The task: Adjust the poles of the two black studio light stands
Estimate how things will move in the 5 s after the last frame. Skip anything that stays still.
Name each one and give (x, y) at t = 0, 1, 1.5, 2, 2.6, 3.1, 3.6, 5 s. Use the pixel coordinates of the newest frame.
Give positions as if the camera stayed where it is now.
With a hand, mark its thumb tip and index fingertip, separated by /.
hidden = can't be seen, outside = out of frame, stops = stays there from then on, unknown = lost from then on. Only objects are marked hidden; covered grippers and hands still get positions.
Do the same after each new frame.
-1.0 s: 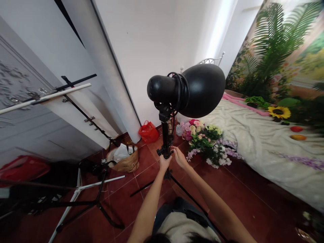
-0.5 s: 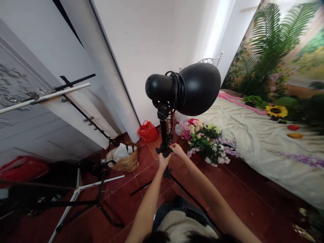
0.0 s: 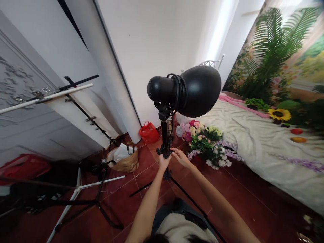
black light stand with dome lamp: (165, 132) (166, 130) (159, 131) (153, 131) hidden hidden hidden hidden
right hand: (174, 154)/(171, 150) (170, 147)/(171, 153) (187, 182)/(186, 189) outside unknown

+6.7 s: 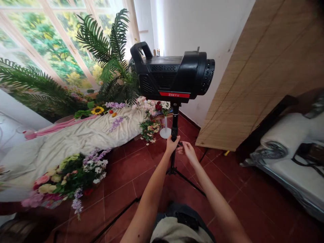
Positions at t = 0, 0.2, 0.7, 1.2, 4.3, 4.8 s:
left hand: (180, 137)/(178, 138) (180, 137)/(178, 138) (180, 137)/(178, 138) (180, 137)/(178, 138) outside outside
right hand: (182, 143)/(181, 143) (180, 146)/(181, 146) (181, 143)/(183, 146) (182, 142)/(180, 148) outside outside

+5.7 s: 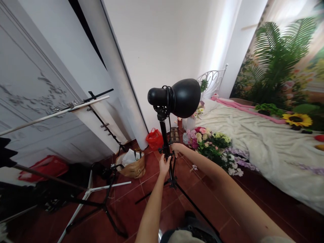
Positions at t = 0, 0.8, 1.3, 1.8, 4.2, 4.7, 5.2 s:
black light stand with dome lamp: (164, 131) (164, 132) (165, 133) (165, 133) (165, 132) (164, 130) (160, 112)
right hand: (177, 156)/(173, 152) (176, 154)/(174, 152) (175, 156)/(172, 153) (174, 155)/(173, 154) (162, 149)/(163, 144) (162, 147)/(163, 145) (158, 134)/(160, 132)

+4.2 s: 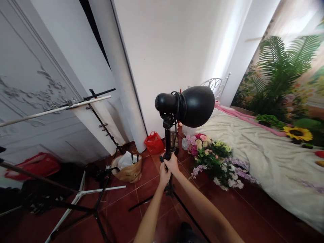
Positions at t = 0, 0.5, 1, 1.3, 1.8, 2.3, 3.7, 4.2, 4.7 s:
black light stand with dome lamp: (168, 139) (168, 137) (165, 119) (165, 113) (165, 110) (163, 111) (162, 111) (164, 110) (166, 112)
right hand: (164, 158)/(165, 152) (164, 156)/(166, 153) (162, 142)/(165, 140) (161, 137)/(164, 135) (162, 136)/(164, 132) (178, 164)/(177, 155) (179, 159)/(176, 161) unknown

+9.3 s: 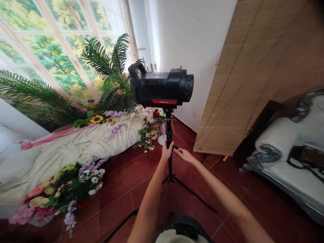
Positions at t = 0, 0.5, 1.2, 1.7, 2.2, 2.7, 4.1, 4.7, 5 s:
black light stand with ZHEYU studio light: (169, 125) (168, 125) (168, 124) (168, 116) (168, 104) (168, 103) (167, 105) stops
right hand: (174, 149)/(176, 153) (176, 151)/(177, 150) (165, 137)/(167, 134) (164, 130)/(166, 127) (162, 117)/(165, 113) (162, 117)/(166, 113) (178, 150)/(176, 145) (177, 147)/(177, 151) (177, 145)/(177, 150)

